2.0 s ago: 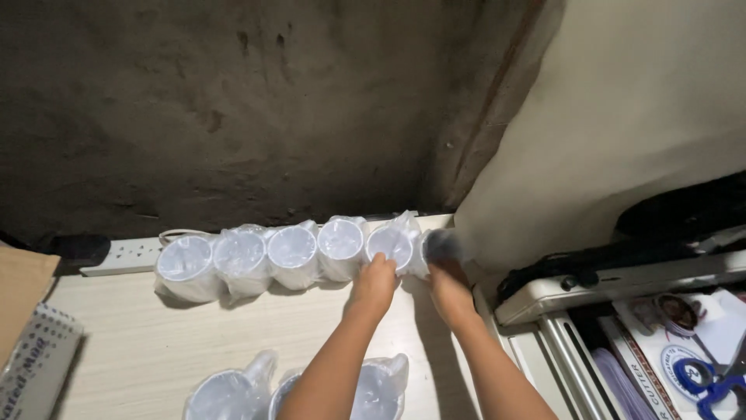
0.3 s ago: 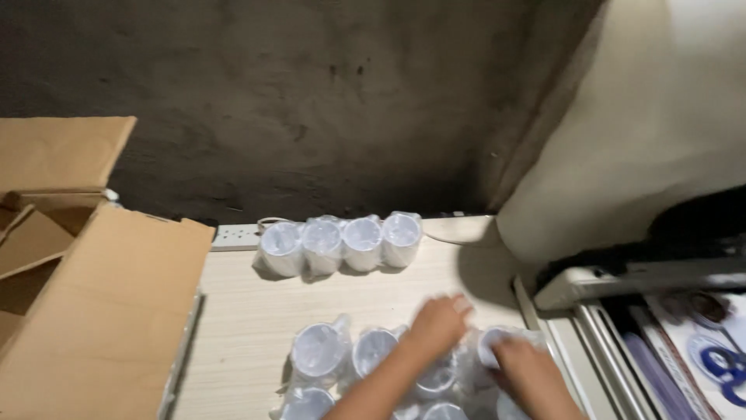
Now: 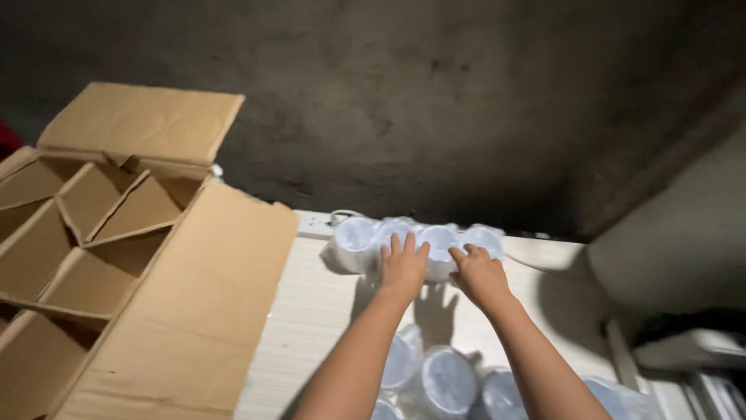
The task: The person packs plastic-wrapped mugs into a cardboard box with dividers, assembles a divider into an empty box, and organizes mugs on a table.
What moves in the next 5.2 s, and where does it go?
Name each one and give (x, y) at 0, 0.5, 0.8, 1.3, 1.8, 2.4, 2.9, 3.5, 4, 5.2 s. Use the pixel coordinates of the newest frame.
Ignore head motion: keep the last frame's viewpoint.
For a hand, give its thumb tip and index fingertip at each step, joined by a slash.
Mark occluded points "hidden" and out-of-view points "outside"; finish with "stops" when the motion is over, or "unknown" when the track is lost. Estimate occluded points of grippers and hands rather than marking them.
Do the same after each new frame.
plastic-wrapped white mug: (356, 243) (351, 237) (328, 267) (285, 366) (263, 396) outside (301, 395) (301, 395) (301, 395) (271, 414)
plastic-wrapped white mug: (397, 238) (396, 240) (391, 255) (380, 295) stops
plastic-wrapped white mug: (439, 250) (439, 250) (439, 250) (439, 250) (439, 250) (439, 250) (439, 250) (448, 251) (452, 312) (360, 388)
plastic-wrapped white mug: (483, 246) (483, 246) (483, 246) (483, 246) (483, 246) (483, 246) (487, 234) (495, 250) (504, 314) (469, 334)
left hand: (428, 269)/(428, 246) (359, 257)/(360, 250) (343, 290)/(346, 286) (308, 399)/(308, 394) (313, 412)/(318, 406) outside/(329, 418) unknown
right hand: (455, 277)/(455, 252) (397, 260)/(396, 256) (392, 278)/(392, 274) (390, 320)/(391, 317) (325, 368)/(323, 341) (343, 372)/(341, 352) (475, 258)/(479, 240) (489, 275)/(486, 273) (491, 339)/(494, 338) unknown

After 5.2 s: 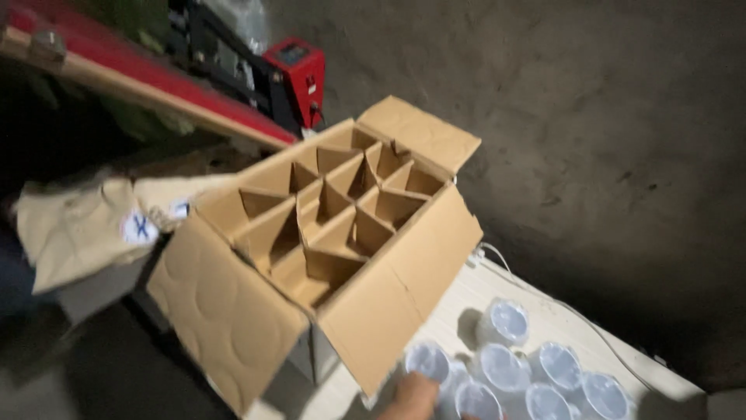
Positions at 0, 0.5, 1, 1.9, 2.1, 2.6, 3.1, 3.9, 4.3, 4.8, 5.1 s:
plastic-wrapped white mug: (427, 365) (430, 344) (437, 292) (368, 133) (366, 142) (368, 149) (375, 135) (364, 131) (361, 143) (363, 152) (358, 150)

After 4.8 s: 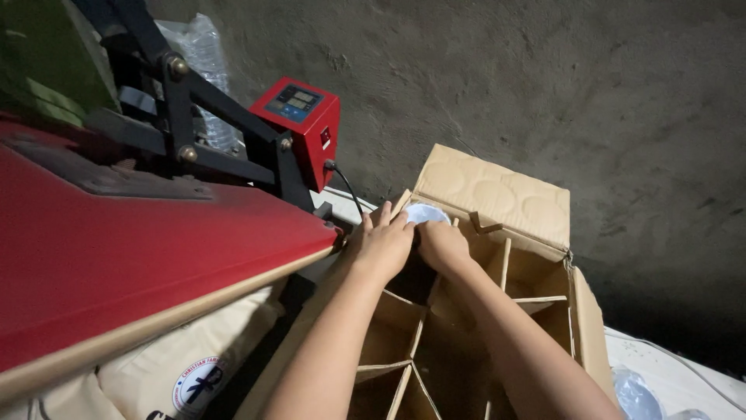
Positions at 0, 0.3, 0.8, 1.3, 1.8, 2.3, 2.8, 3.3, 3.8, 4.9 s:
plastic-wrapped white mug: (424, 222) (423, 224) (422, 227) (424, 227) (430, 230) (429, 229) (463, 252) stops
left hand: (401, 237)/(408, 223) (401, 260)/(408, 237) (405, 242)/(405, 235) (409, 242)/(410, 234) (417, 260)/(422, 244) (413, 254)/(421, 247) (557, 366)/(567, 332) outside outside outside
right hand: (424, 236)/(425, 237) (424, 244)/(418, 235) (423, 259)/(419, 248) (427, 251)/(426, 244) (464, 279)/(466, 253) (495, 304)/(496, 290) (594, 358)/(587, 334) outside outside outside

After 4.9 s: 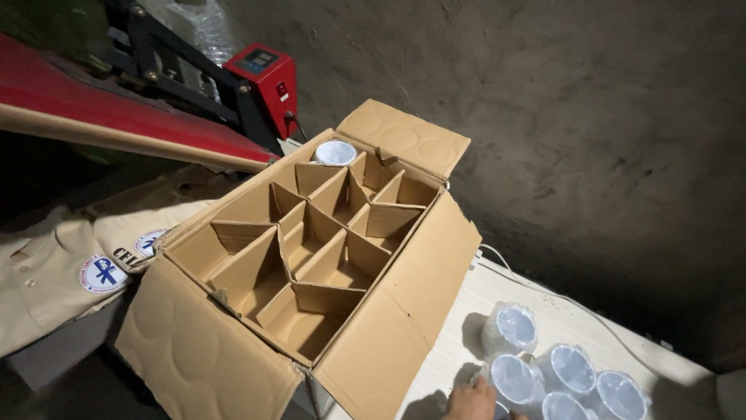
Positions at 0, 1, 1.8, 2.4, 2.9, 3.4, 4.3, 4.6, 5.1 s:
plastic-wrapped white mug: (499, 409) hidden (439, 172) (406, 158) (403, 170) (401, 178) (397, 171) stops

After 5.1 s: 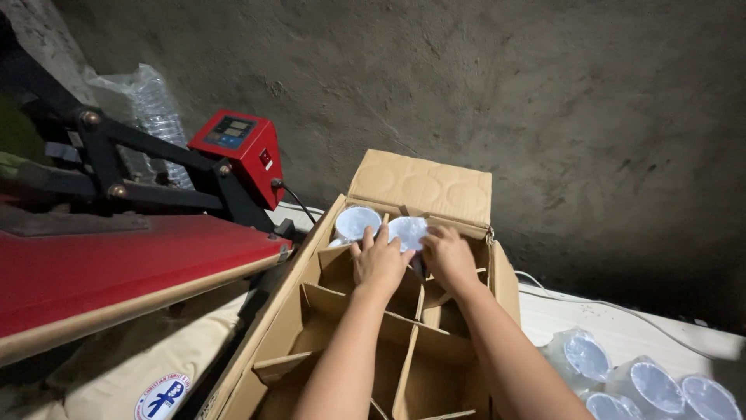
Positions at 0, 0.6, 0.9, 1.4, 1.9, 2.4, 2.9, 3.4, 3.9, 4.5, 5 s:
plastic-wrapped white mug: hidden hidden outside outside outside outside outside (500, 266) (479, 247) (472, 246) (473, 241)
left hand: (411, 251)/(398, 243) (403, 259)/(412, 247) (402, 265)/(411, 245) outside outside outside (639, 324)/(646, 306) (459, 239)/(466, 223) (460, 242)/(442, 220) (455, 273)/(432, 215) (457, 248)/(472, 217)
right hand: (429, 247)/(424, 238) (423, 258)/(430, 260) (526, 333)/(521, 313) outside outside outside (687, 318)/(691, 305) (497, 234)/(503, 231) (492, 227)/(498, 231) (500, 242)/(484, 232) (481, 248)/(479, 242)

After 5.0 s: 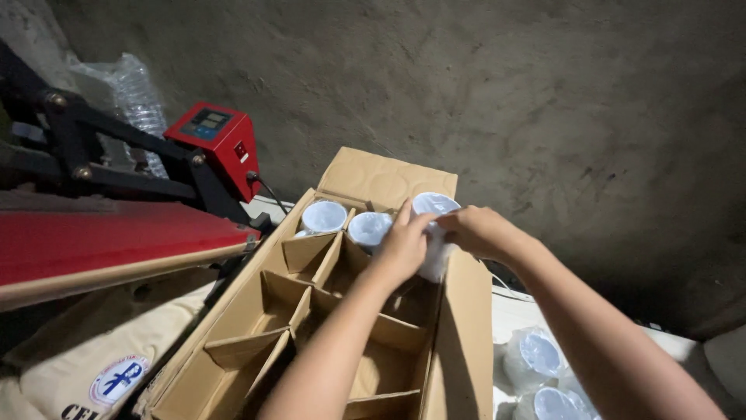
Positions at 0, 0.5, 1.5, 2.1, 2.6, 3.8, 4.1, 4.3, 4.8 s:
plastic-wrapped white mug: (435, 231) (442, 206) (425, 245) (426, 247) (439, 258) stops
plastic-wrapped white mug: (550, 406) (550, 406) (550, 406) (550, 406) (550, 406) (540, 418) (577, 400) (621, 373) (556, 277)
left hand: (422, 239)/(436, 210) (431, 230)/(435, 199) (400, 274)/(408, 246) (406, 266)/(399, 246) (416, 278)/(407, 241) (531, 406)/(531, 388) (562, 395)/(566, 367) (595, 374)/(602, 341) (534, 298)/(526, 255)
right hand: (444, 240)/(443, 234) (443, 226)/(432, 215) (420, 261)/(420, 265) (418, 289)/(422, 261) (506, 353)/(507, 329) (556, 415)/(565, 393) (591, 396)/(597, 386) (630, 369)/(629, 358) (566, 293)/(560, 268)

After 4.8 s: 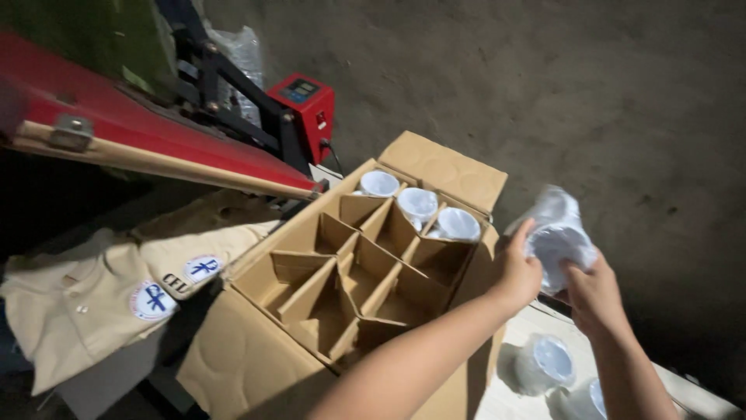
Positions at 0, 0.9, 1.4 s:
plastic-wrapped white mug: (557, 245) (437, 210) (384, 187)
left hand: (533, 258)/(535, 221) (419, 188)/(419, 190) (358, 180)/(369, 166)
right hand: (563, 260)/(565, 242) (459, 201)/(460, 187) (410, 177)/(390, 160)

